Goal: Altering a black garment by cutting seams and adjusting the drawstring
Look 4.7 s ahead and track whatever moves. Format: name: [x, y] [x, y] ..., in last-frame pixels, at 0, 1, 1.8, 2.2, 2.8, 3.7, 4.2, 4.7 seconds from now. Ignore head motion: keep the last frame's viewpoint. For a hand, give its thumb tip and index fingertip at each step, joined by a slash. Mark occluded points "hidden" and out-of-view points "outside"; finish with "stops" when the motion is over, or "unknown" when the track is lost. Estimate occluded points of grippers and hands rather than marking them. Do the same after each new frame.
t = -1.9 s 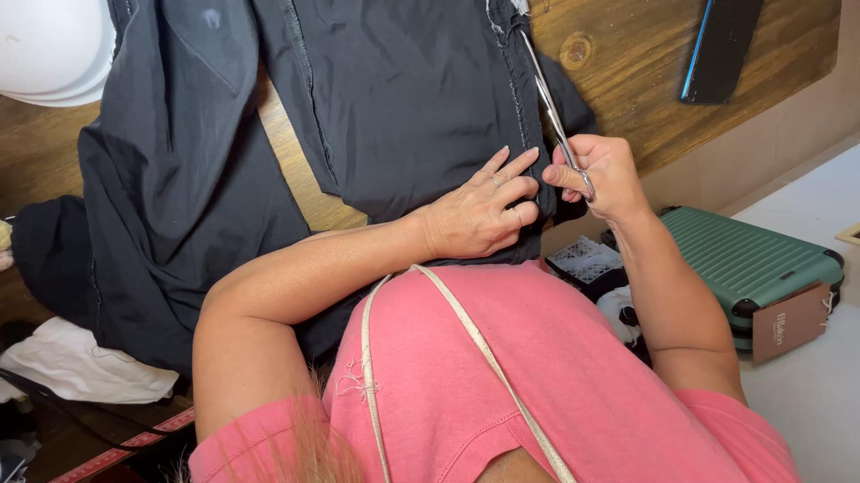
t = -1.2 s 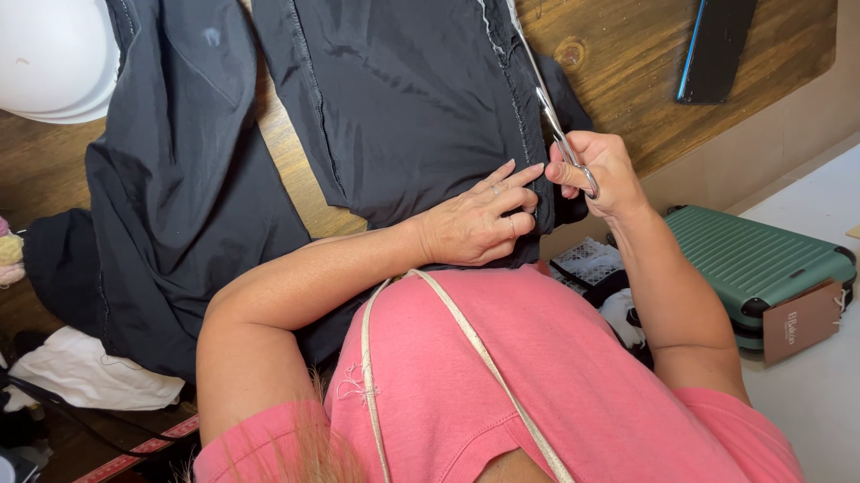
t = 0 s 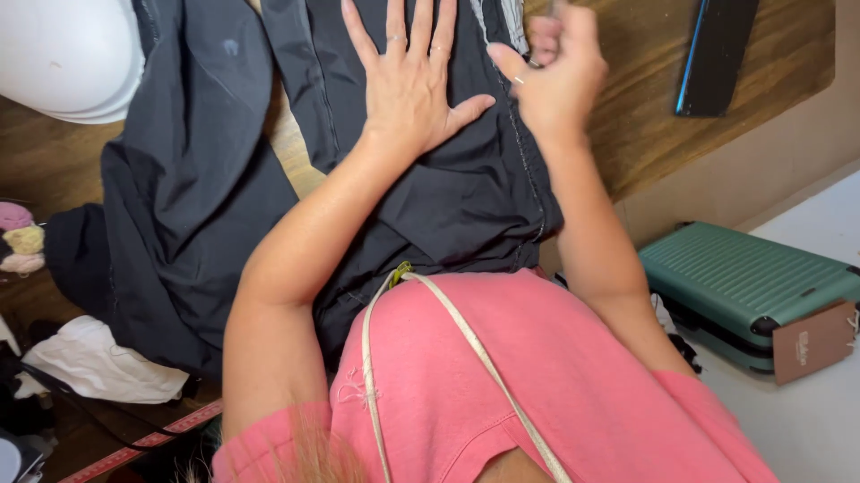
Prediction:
metal scissors: [548, 19] [565, 192] [579, 179] [569, 140] [569, 128] [565, 128] [564, 125] [558, 118]
black pants: [376, 148] [422, 160] [432, 152] [445, 151] hidden [409, 129] stops
left hand: [495, 95]/outside [525, 78]/[544, 39] [557, 78]/[567, 79] [563, 77]/[574, 79] unknown
right hand: [490, 51]/[549, 9] [555, 243]/[574, 225] [564, 221]/[592, 210] [567, 184]/[578, 164] [570, 176]/[566, 180] [551, 170]/[559, 174] [555, 182]/[566, 180] [548, 163]/[554, 157]

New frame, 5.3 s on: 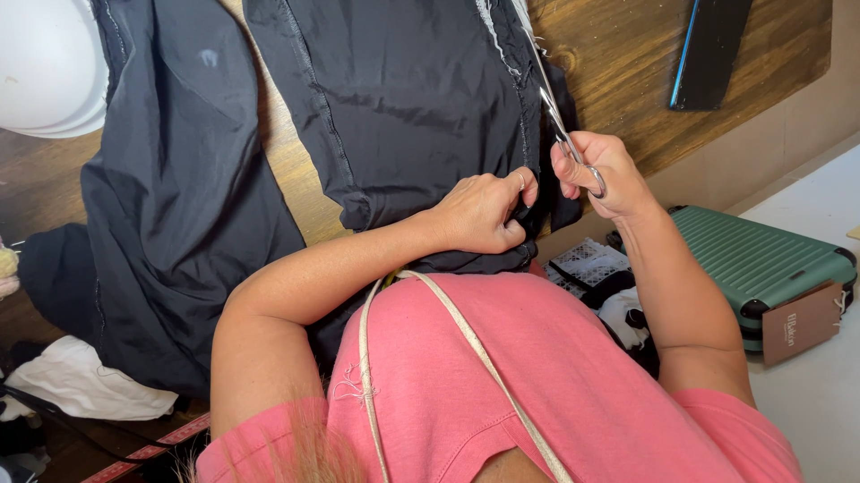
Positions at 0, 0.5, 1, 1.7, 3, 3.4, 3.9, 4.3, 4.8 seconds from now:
metal scissors: [555, 114] [558, 116] [553, 110] [558, 122] [536, 138] [584, 173] [544, 135] [541, 132] [547, 153]
black pants: [396, 134] [396, 132] [399, 132] [413, 190] [418, 210] [428, 208] [436, 212] stops
left hand: [511, 227]/[526, 202] [509, 229]/[525, 202] [512, 229]/[527, 200] [519, 81]/[475, 97] [505, 98]/[478, 114] [503, 84]/[460, 105] [508, 104]/[498, 126] [508, 105]/[504, 124] [505, 97]/[471, 114]
right hand: [550, 161]/[557, 168] [547, 177]/[560, 171] [538, 158]/[576, 140] [540, 191]/[547, 173] [523, 200]/[523, 188] [557, 237]/[588, 220] [513, 186]/[562, 168] [517, 180]/[563, 168] [524, 195]/[557, 173]

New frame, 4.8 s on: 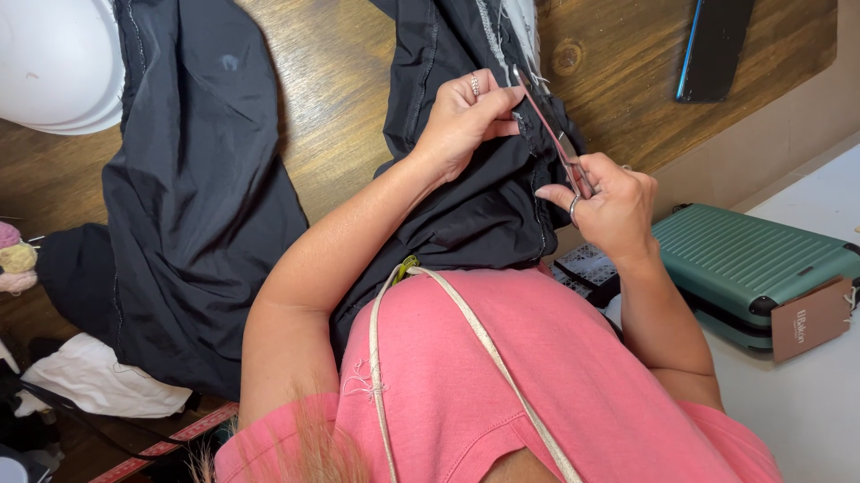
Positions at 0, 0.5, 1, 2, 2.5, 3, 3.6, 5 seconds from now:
metal scissors: [562, 146] [565, 147] [593, 179] [581, 142] [583, 134] [579, 138] [581, 130] [539, 147]
black pants: [450, 208] [451, 210] [451, 209] [407, 138] [420, 133] [420, 142] [419, 144] [376, 167]
left hand: [521, 91]/[487, 108] [519, 89]/[476, 109] [521, 90]/[479, 107] [501, 163]/[490, 149] [547, 135]/[558, 113] [549, 145]/[558, 129] [550, 153]/[558, 135] [480, 144]/[517, 125]
right hand: [538, 189]/[572, 167] [555, 204]/[558, 197] [592, 238]/[594, 226] [581, 197]/[581, 192] [575, 195]/[579, 189] [561, 191]/[596, 169] [566, 177]/[571, 181] [520, 195]/[534, 198]

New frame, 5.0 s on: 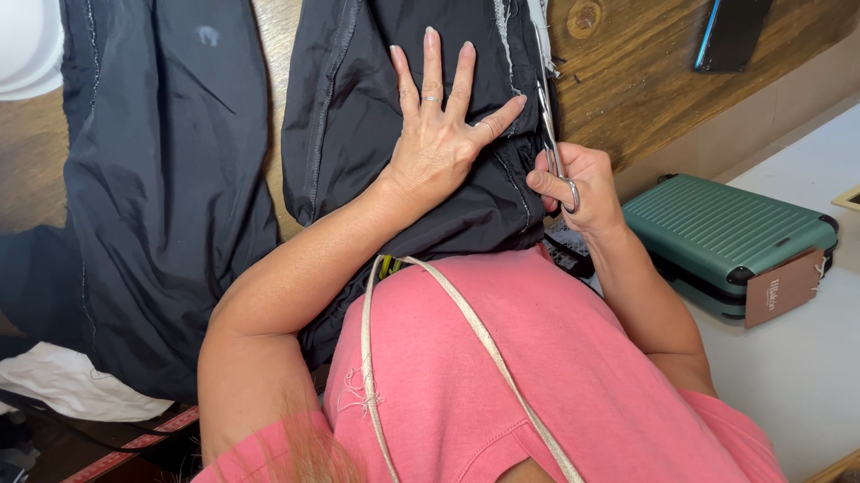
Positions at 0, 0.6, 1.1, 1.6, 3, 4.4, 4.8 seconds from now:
metal scissors: [548, 121] [552, 113] [549, 108] [550, 92] [553, 62] [549, 73] [565, 113]
black pants: [370, 141] [366, 142] [370, 139] [372, 142] [380, 137] [434, 170] [436, 172]
left hand: [485, 117]/[528, 96] [486, 118]/[535, 100] [485, 122]/[534, 104] [485, 130]/[537, 115] [493, 142]/[539, 127] [531, 1]/[508, 25] [522, 3]/[517, 13]
right hand: [526, 174]/[540, 176] [532, 162]/[548, 163] [532, 167]/[545, 170] [541, 146]/[543, 152] [545, 116]/[546, 124] [537, 142]/[535, 113] [554, 174]/[549, 164]

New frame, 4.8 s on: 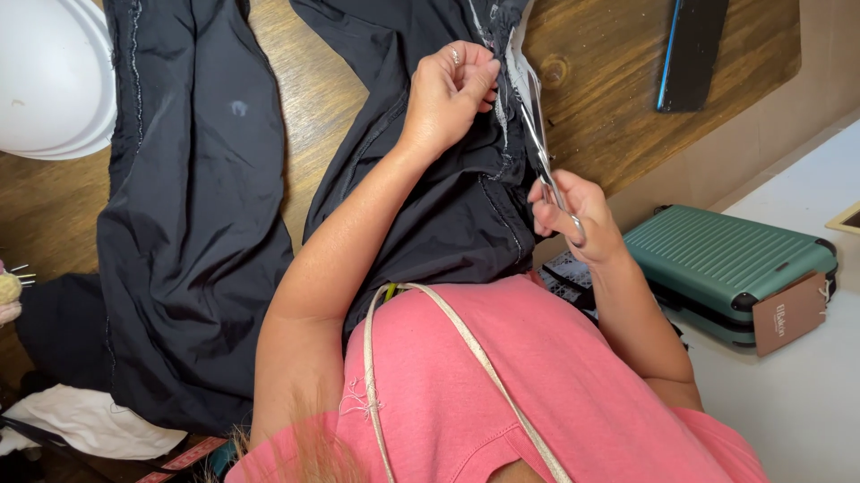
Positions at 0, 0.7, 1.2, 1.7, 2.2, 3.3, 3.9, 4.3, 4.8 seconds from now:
metal scissors: [542, 153] [533, 130] [536, 142] [546, 126] [605, 132] [532, 18] [637, 104] [638, 97] [641, 87]
black pants: [430, 208] [427, 212] [429, 212] [423, 220] [410, 202] [348, 246] [361, 233] [338, 219] [303, 197]
left hand: [496, 65]/[493, 73] [502, 72]/[487, 89] [510, 74]/[496, 91] [508, 125]/[483, 38] [470, 129]/[441, 67] [364, 85]/[383, 59] [502, 186]/[487, 124] unknown
right hand: [536, 206]/[532, 197] [524, 182]/[526, 176] [509, 189]/[525, 175] [545, 170]/[537, 178] [563, 188]/[593, 173] [462, 69]/[493, 60] [563, 130]/[592, 105] unknown

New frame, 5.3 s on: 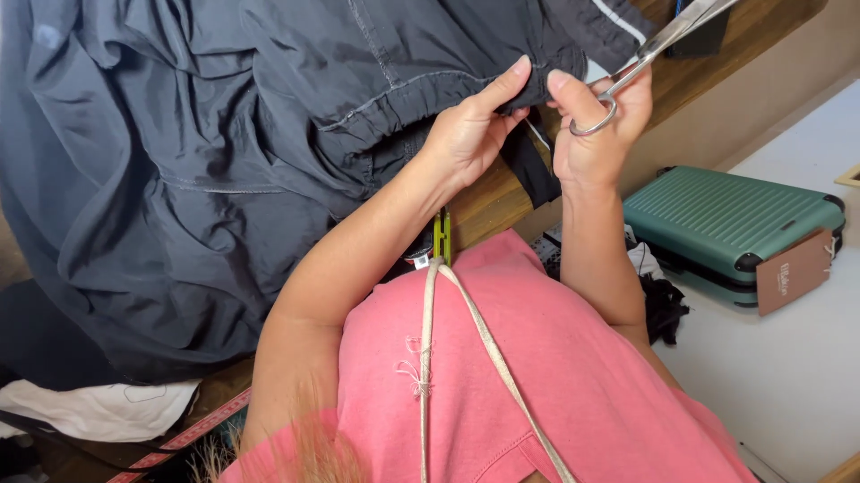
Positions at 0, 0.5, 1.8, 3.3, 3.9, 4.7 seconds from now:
metal scissors: [645, 54] [563, 193] [549, 141] [546, 159] [540, 131] [540, 124]
left hand: [525, 66]/[524, 67] [526, 75]/[531, 72] [525, 91]/[525, 92] [512, 79]/[514, 68] [516, 88]/[507, 84] [516, 90]/[501, 91]
right hand: [556, 76]/[601, 45] [570, 261]/[539, 221] [528, 187]/[534, 181] [539, 215]/[527, 204] [527, 185]/[518, 178] [522, 186]/[526, 184]

